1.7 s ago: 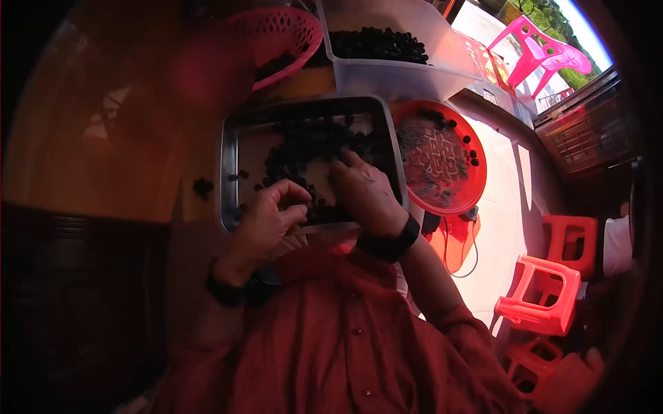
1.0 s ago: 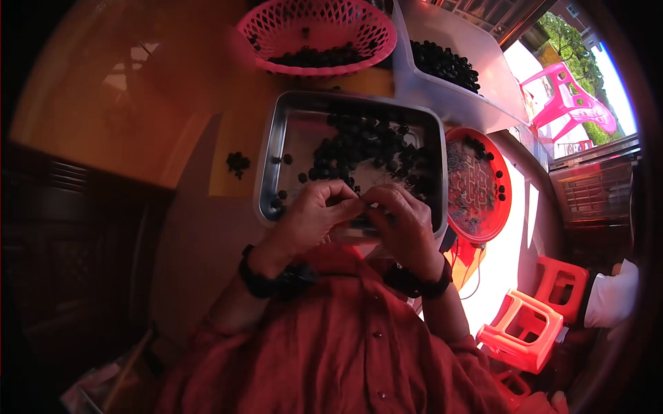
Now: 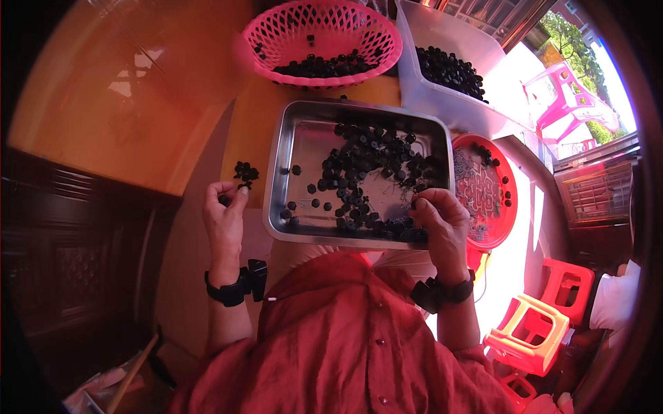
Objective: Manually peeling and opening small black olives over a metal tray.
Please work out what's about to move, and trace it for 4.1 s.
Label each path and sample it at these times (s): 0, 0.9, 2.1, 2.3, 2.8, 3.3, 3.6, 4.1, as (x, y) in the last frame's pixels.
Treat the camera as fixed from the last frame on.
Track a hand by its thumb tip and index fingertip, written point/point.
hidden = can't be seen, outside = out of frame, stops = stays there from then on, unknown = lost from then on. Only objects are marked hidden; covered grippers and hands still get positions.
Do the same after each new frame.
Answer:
small black olive: hidden hidden (436, 217) (439, 218) (443, 218) (430, 218) (422, 219) (419, 220)
left hand: (241, 191)/(230, 183) (376, 192)/(380, 188) (371, 185)/(363, 176) (369, 184)/(362, 177) (384, 186)/(379, 179) (429, 210)/(428, 202) (423, 215)/(421, 210) (419, 219)/(417, 216)
right hand: (420, 204)/(420, 197) (445, 211)/(434, 201) (447, 221)/(440, 209) (449, 219)/(443, 210) (453, 221)/(447, 212) (434, 229)/(431, 215) (418, 231)/(425, 212) (418, 232)/(427, 209)

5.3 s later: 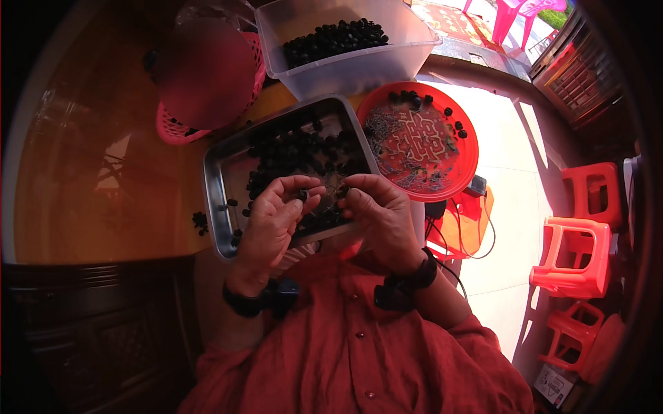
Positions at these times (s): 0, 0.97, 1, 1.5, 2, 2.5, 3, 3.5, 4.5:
small black olive: (302, 195) (316, 204) (316, 204) (321, 207) (318, 204) (319, 204) (320, 205) (325, 198) (329, 197)
left hand: (302, 197)/(307, 176) (318, 215)/(314, 195) (317, 215)/(314, 196) (320, 219)/(318, 199) (313, 215)/(314, 195) (315, 216)/(318, 196) (315, 212)/(317, 193) (320, 201)/(320, 187) (326, 205)/(328, 191)
right hand: (354, 194)/(347, 181) (332, 209)/(332, 199) (332, 209)/(332, 200) (335, 210)/(335, 200) (337, 207)/(334, 197) (335, 207)/(332, 197) (331, 213)/(327, 201) (340, 196)/(334, 190) (343, 194)/(342, 199)

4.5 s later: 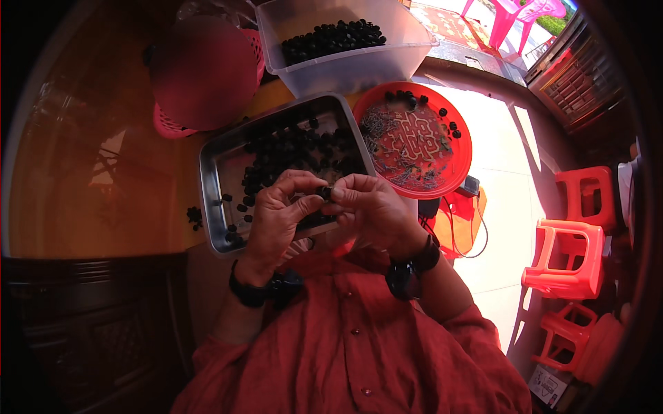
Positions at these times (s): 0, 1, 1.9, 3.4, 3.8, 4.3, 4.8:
left hand: (321, 200)/(323, 186) (327, 209)/(331, 193) (311, 102)/(311, 105) (330, 145)/(329, 137) (338, 146)/(333, 144) (319, 188)/(319, 179) (306, 185)/(313, 181)
right hand: (338, 189)/(338, 194) (341, 196)/(345, 193) (352, 194)/(351, 186) (382, 166)/(380, 163) (379, 169)/(378, 164) (337, 193)/(335, 184) (331, 194)/(333, 187)

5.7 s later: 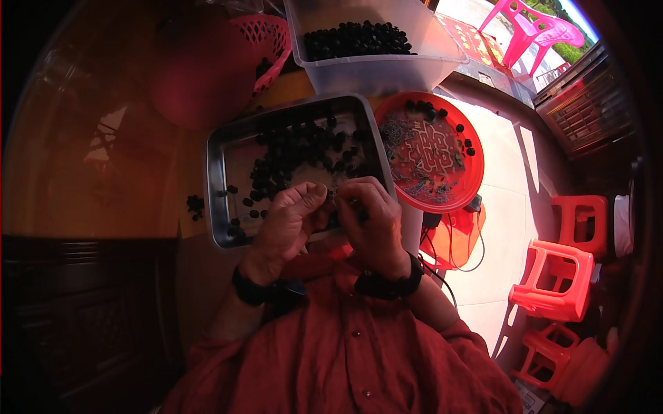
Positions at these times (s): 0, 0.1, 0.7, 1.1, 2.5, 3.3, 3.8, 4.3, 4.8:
small black olive: (331, 197) (332, 196) (332, 193) (359, 174) (337, 191) (324, 193) stops
left hand: (317, 188)/(324, 195) (320, 187)/(327, 195) (321, 182)/(333, 192) (303, 171)/(313, 173) (330, 204)/(329, 195) (330, 200)/(333, 188) (311, 194)/(320, 180) (313, 197)/(320, 185) (318, 203)/(319, 188)
right hand: (341, 202)/(345, 194) (343, 201)/(346, 193) (339, 203)/(340, 185) (361, 184)/(365, 172) (345, 197)/(346, 187) (348, 206)/(350, 193) (345, 204)/(346, 191) (343, 203)/(343, 191) (341, 205)/(341, 193)

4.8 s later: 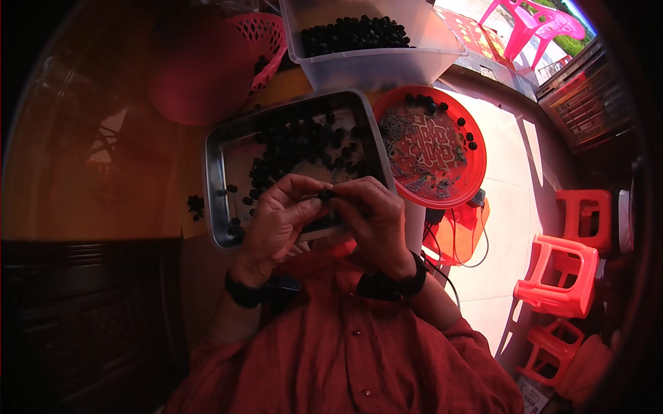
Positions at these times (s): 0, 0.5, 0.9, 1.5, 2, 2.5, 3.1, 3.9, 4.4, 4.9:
small black olive: hidden hidden hidden hidden hidden hidden hidden hidden (316, 204) (328, 195)
left hand: (317, 201)/(317, 185) (321, 200)/(317, 182) (327, 195)/(320, 177) (328, 196)/(321, 174) (328, 201)/(325, 181) (329, 202)/(322, 181) (296, 209)/(291, 187) (290, 192)/(287, 188) (309, 209)/(317, 199) (326, 202)/(327, 191)
right hand: (339, 202)/(339, 190) (342, 202)/(341, 193) (345, 190)/(345, 189) (345, 191)/(346, 191) (343, 197)/(345, 197) (341, 193)/(347, 188) (349, 151)/(348, 135) (355, 186)/(347, 179) (352, 202)/(354, 197) (349, 203)/(348, 196)

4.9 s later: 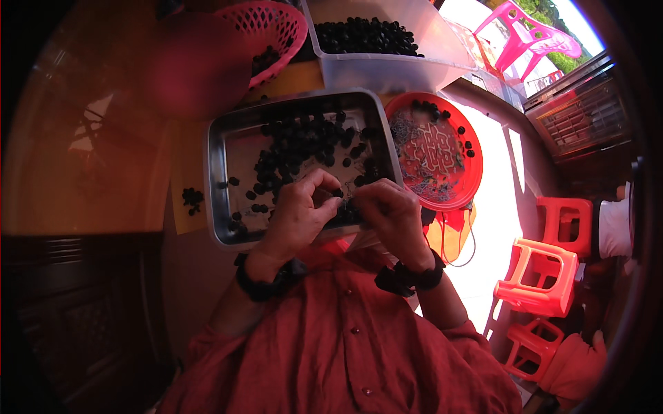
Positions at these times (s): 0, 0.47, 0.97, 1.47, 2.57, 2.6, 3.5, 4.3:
small black olive: (338, 194) (347, 199) (348, 195) hidden (348, 193) (348, 193) hidden (382, 184)
left hand: (336, 200)/(337, 190) (344, 205)/(346, 192) (342, 204)/(343, 195) (333, 199)/(333, 188) (342, 199)/(342, 187) (342, 200)/(342, 187) (350, 215)/(348, 201) (296, 185)/(290, 171)
right hand: (360, 202)/(359, 195) (359, 202)/(358, 196) (364, 198)/(360, 188) (360, 188)/(356, 180) (359, 191)/(358, 185) (360, 191)/(359, 185) (357, 212)/(361, 201) (396, 183)/(391, 176)

